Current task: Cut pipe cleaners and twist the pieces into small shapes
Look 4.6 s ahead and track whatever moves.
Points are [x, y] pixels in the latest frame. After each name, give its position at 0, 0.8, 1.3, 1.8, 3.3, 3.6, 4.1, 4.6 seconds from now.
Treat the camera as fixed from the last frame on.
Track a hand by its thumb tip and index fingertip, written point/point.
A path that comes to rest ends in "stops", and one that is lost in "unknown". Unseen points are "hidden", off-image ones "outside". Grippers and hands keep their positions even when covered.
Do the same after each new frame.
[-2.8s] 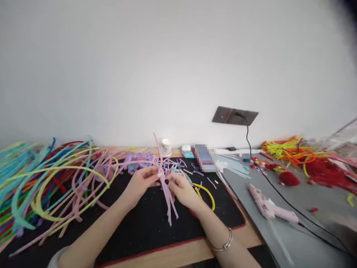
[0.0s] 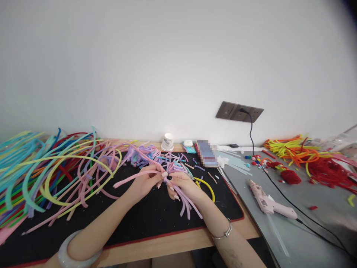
pink and lilac pipe cleaner bundle: [167, 179] [166, 178] [166, 180] [166, 181] [163, 175] [161, 175] [159, 175] [163, 174]
left hand: [166, 172]/[163, 176] [166, 171]/[164, 180] [165, 173]/[160, 184] [164, 173]/[160, 183] [166, 170]/[166, 182] [162, 164]/[164, 169] [158, 162]/[157, 167] [163, 167]/[161, 166]
right hand: [169, 179]/[172, 187] [168, 174]/[168, 186] [166, 178]/[170, 185] [166, 184]/[165, 185] [164, 179]/[164, 189] [162, 180]/[164, 190] [162, 184]/[162, 192] [165, 180]/[165, 190]

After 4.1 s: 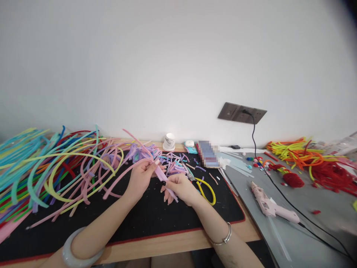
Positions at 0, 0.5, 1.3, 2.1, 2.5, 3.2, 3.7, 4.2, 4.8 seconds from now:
left hand: [159, 162]/[159, 166] [164, 166]/[162, 166] [165, 168]/[161, 170] [159, 163]/[158, 167] stops

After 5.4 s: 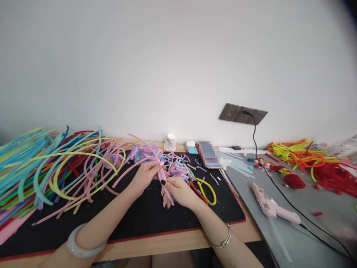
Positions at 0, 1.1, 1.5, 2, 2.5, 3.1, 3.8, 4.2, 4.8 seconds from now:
pink and lilac pipe cleaner bundle: [162, 176] [166, 190] [168, 191] [167, 183] [158, 174] [165, 191] [164, 189] stops
left hand: [163, 163]/[165, 168] [173, 179]/[168, 185] [172, 176]/[168, 181] [164, 164]/[161, 171] [153, 158]/[150, 167] [168, 173]/[165, 179] [166, 169]/[163, 176] stops
right hand: [163, 181]/[163, 193] [173, 173]/[175, 175] [173, 172]/[175, 177] [177, 172]/[178, 179] [170, 181]/[169, 191] [167, 179]/[175, 189] [172, 175]/[176, 185] [169, 180]/[171, 188] [173, 177]/[177, 184]

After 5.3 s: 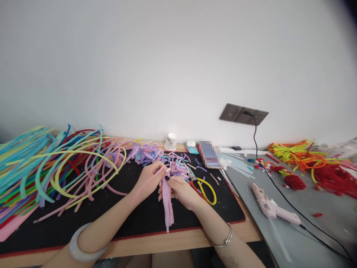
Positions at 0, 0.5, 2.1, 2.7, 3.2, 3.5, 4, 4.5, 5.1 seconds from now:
pink and lilac pipe cleaner bundle: [166, 190] [176, 182] [176, 192] [175, 195] [177, 194] [178, 189] [178, 191] [177, 197] [177, 195]
left hand: [168, 170]/[165, 175] [162, 171]/[166, 167] [169, 180]/[167, 183] [169, 178]/[169, 181] [170, 177]/[170, 177] [168, 176]/[169, 178] [169, 184]/[166, 188] [167, 198]/[160, 200] [171, 189]/[164, 205]
right hand: [168, 177]/[161, 189] [172, 178]/[174, 185] unknown

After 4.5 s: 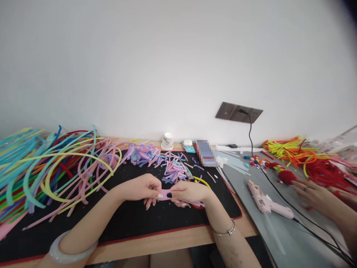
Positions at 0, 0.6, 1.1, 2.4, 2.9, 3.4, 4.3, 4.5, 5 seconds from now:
pink and lilac pipe cleaner bundle: [174, 197] [174, 194] [175, 198] [171, 182] [173, 188] [172, 190] [170, 182] [172, 185] [173, 185]
left hand: [164, 198]/[157, 201] [168, 189]/[161, 205] [170, 196]/[159, 210] [166, 178]/[165, 183] [166, 180]/[165, 186] [165, 181]/[163, 189] [164, 172]/[162, 181] [164, 172]/[163, 180] [166, 175]/[162, 184]
right hand: [171, 197]/[181, 203] [169, 191]/[177, 199] [171, 198]/[178, 203] [172, 181]/[172, 189] [171, 183]/[173, 185] [173, 185]/[176, 183] [173, 177]/[180, 184] [173, 178]/[180, 186] [170, 189]/[171, 194]

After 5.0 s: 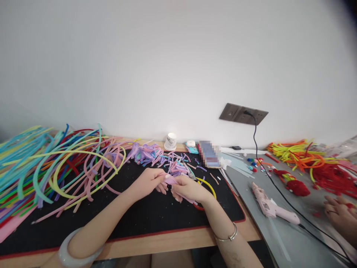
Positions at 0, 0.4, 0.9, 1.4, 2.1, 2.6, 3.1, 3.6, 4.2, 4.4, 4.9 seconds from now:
pink and lilac pipe cleaner bundle: [176, 185] [174, 185] [172, 183] [171, 182] [169, 188] [165, 192] [165, 191] [164, 191] [170, 190] [177, 183] [181, 192]
left hand: [169, 176]/[165, 184] [170, 182]/[164, 190] [167, 184]/[164, 190] [167, 179]/[162, 189] [165, 191]/[158, 200] [176, 195]/[163, 203] [176, 189]/[168, 197] [175, 189]/[168, 200] [175, 187]/[168, 198] [174, 182]/[166, 192] [169, 194]/[163, 203]
right hand: [173, 189]/[174, 194] [177, 191]/[180, 196] [175, 181]/[178, 190] [176, 180]/[178, 192] [176, 185]/[182, 193] [174, 189]/[178, 198] [176, 186]/[180, 194] [177, 186]/[179, 194] [178, 187]/[175, 197] [182, 175]/[180, 187] [164, 206]/[173, 193]

